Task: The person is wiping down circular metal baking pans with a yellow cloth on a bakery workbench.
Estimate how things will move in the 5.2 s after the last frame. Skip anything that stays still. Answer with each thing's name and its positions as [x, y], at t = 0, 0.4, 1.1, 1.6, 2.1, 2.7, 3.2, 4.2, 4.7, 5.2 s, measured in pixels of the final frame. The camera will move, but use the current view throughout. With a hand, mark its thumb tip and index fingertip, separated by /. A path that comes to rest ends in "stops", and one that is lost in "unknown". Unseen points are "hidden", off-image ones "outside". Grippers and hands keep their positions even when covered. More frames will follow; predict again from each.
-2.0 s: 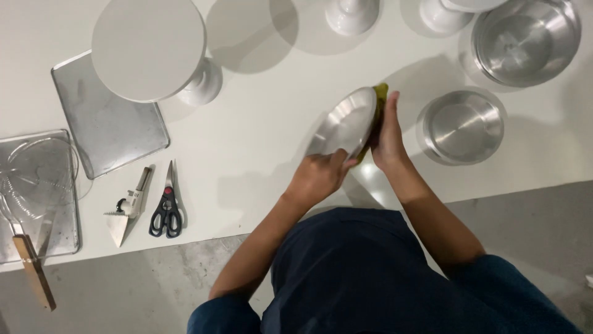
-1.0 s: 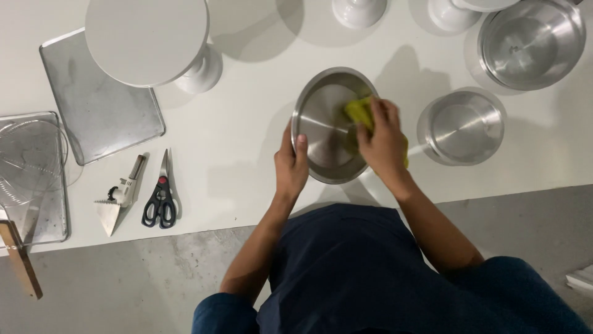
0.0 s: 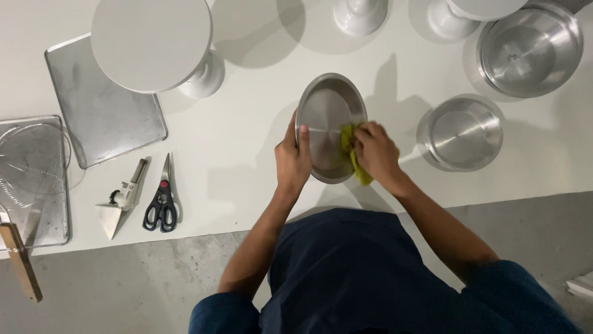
round metal baking pan: [331, 128] [338, 117] [336, 115] [338, 118] [329, 122] [334, 127] [329, 118] [328, 108] [328, 113] [337, 107]
yellow cloth: [355, 151] [339, 141] [406, 88] [333, 110] [351, 127] [349, 95] [332, 161] [335, 159] [389, 119] [348, 138]
left hand: [304, 124]/[298, 108] [297, 121]/[296, 111] [291, 121]/[292, 106] [299, 120]/[299, 102] [287, 123]/[290, 108] [307, 126]/[301, 108] [290, 121]/[289, 108] [285, 94]/[297, 86] [263, 117]/[288, 119] [283, 120]/[301, 136]
right hand: [356, 144]/[356, 135] [335, 129]/[342, 102] [401, 113]/[396, 119] [329, 146]/[315, 124] [356, 149]/[360, 136] [338, 100]/[344, 76] [326, 166]/[328, 153] [320, 165]/[324, 143] [389, 107]/[391, 104] [313, 177]/[315, 135]

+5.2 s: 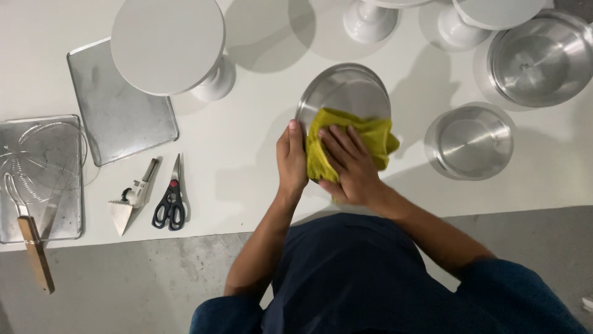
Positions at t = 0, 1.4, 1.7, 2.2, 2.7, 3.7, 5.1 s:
round metal baking pan: [344, 111] [314, 104] [334, 122] [546, 99] [391, 124] [565, 113] [363, 116]
yellow cloth: [350, 141] [366, 176] [363, 208] stops
left hand: [291, 122]/[308, 139] [317, 135]/[309, 138] [278, 130]/[292, 121] [249, 115]/[287, 93] [228, 110]/[259, 86] [233, 107]/[266, 82] [233, 108]/[267, 83]
right hand: [319, 180]/[322, 138] [365, 143]/[360, 137] [390, 119]/[382, 109] [580, 80]/[552, 88] [464, 88]/[453, 89] [482, 101]/[473, 111] [423, 102]/[403, 109]

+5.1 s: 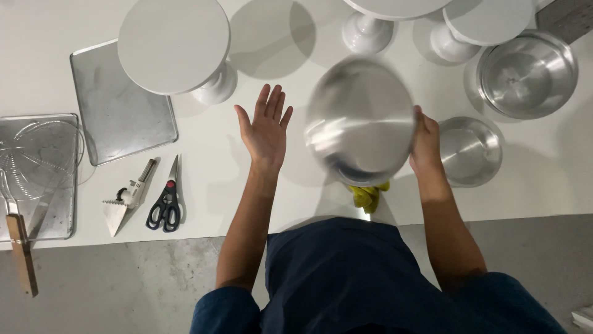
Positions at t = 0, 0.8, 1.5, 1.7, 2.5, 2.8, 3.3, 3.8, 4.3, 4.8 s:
round metal baking pan: [360, 121] [349, 142] [210, 128] [303, 151] [158, 161] [293, 154] [297, 149] [303, 138] [299, 140] [344, 157]
left hand: [235, 107]/[269, 86] [285, 121]/[286, 130] [248, 126]/[265, 138] [257, 123]/[271, 142] [230, 131]/[233, 143] [258, 123]/[264, 148] [253, 123]/[259, 148] [247, 123]/[258, 142] [247, 126]/[265, 136] [293, 138]/[295, 150]
right hand: [417, 107]/[398, 114] [400, 120]/[392, 142] [416, 109]/[395, 111] [424, 109]/[409, 109] [425, 107]/[409, 106] [424, 107]/[407, 106] [422, 108]/[404, 109] [417, 109]/[399, 111] [415, 110]/[394, 112] [410, 152]/[379, 151]

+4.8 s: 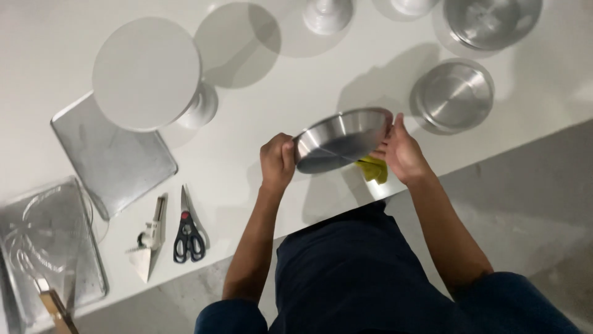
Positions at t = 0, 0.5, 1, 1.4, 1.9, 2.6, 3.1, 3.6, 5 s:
round metal baking pan: [341, 140] [471, 122] outside outside outside outside outside outside outside
left hand: [288, 137]/[293, 148] [412, 104]/[402, 81] outside outside outside outside outside outside outside
right hand: [403, 116]/[372, 124] [532, 151]/[529, 129] outside outside outside outside outside outside outside

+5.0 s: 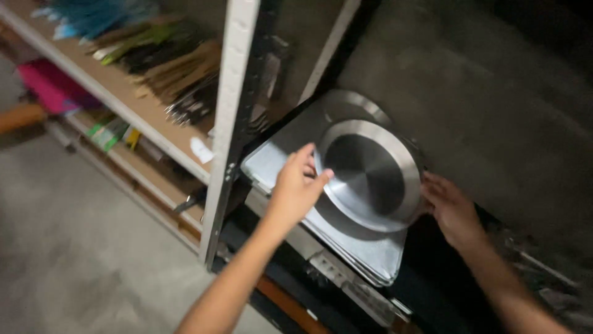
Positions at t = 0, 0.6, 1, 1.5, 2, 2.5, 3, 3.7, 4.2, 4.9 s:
round metal baking pan: [369, 175] [370, 127] [367, 120] [361, 116] [376, 114] [376, 114] hidden hidden hidden hidden
left hand: [330, 175]/[311, 146] [339, 134]/[337, 112] [341, 121]/[336, 96] [344, 123]/[332, 97] [334, 129]/[324, 111] [226, 152]/[223, 149] outside unknown
right hand: [427, 187]/[424, 176] [408, 143]/[407, 144] [402, 136]/[399, 136] [394, 132]/[393, 139] [347, 148]/[345, 146] [248, 152]/[233, 156] outside unknown

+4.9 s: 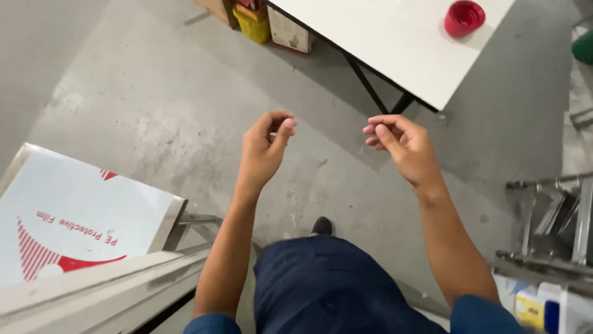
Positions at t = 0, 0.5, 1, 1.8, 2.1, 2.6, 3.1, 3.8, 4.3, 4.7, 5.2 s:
left hand: [290, 121]/[291, 118] [280, 32]/[282, 35] outside outside outside outside outside outside outside outside outside
right hand: [379, 129]/[370, 124] [361, 28]/[355, 28] outside outside outside outside outside outside outside outside outside

